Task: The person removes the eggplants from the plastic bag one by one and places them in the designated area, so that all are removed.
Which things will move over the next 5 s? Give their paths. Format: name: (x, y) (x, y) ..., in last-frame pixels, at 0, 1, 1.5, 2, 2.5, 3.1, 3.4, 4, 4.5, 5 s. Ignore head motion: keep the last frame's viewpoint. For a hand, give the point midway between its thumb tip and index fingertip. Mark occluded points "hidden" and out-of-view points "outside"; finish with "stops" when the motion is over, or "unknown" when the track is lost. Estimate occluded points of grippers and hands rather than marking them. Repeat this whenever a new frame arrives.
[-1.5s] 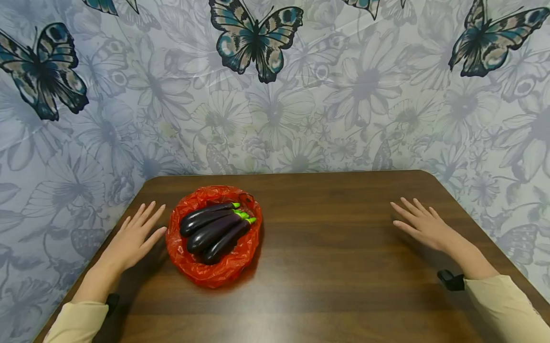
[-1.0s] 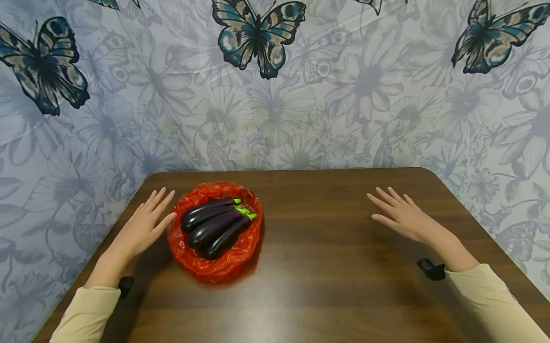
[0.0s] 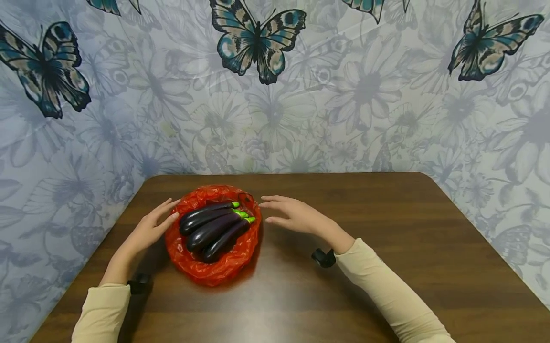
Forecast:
dark purple eggplant with green stem: (213, 232) (213, 232) (212, 230) (217, 217) (239, 204) (289, 192) (298, 193) (300, 197) stops
left hand: (176, 210) (173, 225) stops
right hand: (261, 215) (225, 223) (227, 222) (232, 215) (253, 204) (301, 192) (311, 194) (313, 196) stops

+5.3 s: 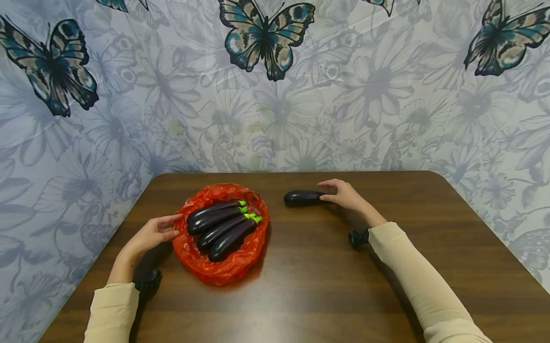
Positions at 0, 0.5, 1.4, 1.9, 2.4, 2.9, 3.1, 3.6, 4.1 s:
right hand: (318, 192) (261, 205) (243, 229) (242, 231) (242, 232) (241, 232) (240, 230) (242, 224) (252, 218)

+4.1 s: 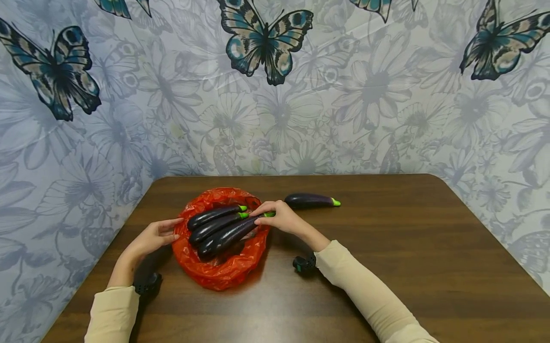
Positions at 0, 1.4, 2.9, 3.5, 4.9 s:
dark purple eggplant with green stem: (229, 236) (311, 211) (309, 214) stops
right hand: (253, 220) (326, 206) (324, 210) stops

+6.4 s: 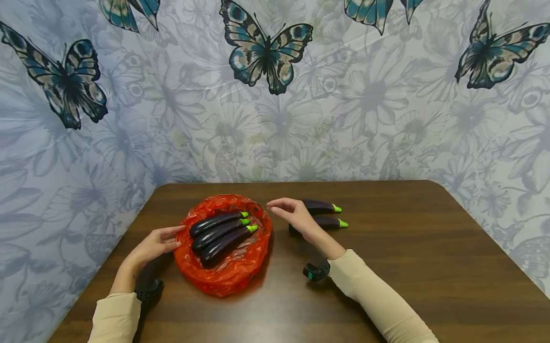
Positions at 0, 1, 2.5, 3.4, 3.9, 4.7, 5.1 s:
dark purple eggplant with green stem: (225, 245) (225, 245) (224, 245) (234, 236) (250, 229) (290, 224) (308, 226)
right hand: (270, 208) (240, 230) (241, 234) (255, 227) (271, 223) (312, 221) (329, 222)

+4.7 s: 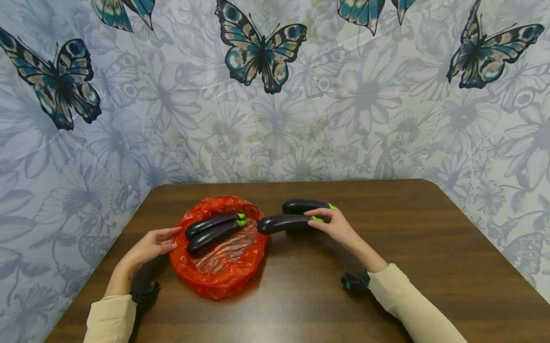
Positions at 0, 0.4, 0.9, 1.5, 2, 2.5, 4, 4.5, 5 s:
dark purple eggplant with green stem: (285, 223) (303, 225) (312, 228) (314, 234) (314, 234) (315, 236) stops
right hand: (307, 220) (324, 221) (332, 226) (336, 230) (334, 232) (334, 232) (290, 213) (229, 221) (224, 228)

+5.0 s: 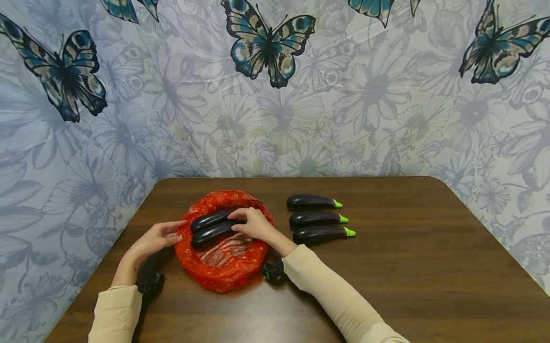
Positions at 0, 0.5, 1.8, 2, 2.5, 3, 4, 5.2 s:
dark purple eggplant with green stem: (217, 232) (219, 234) (250, 231) (263, 230) (284, 230) (322, 237) (325, 251) (326, 252)
right hand: (229, 224) (231, 228) (268, 227) (282, 226) (305, 228) (341, 236) (344, 247) (344, 248)

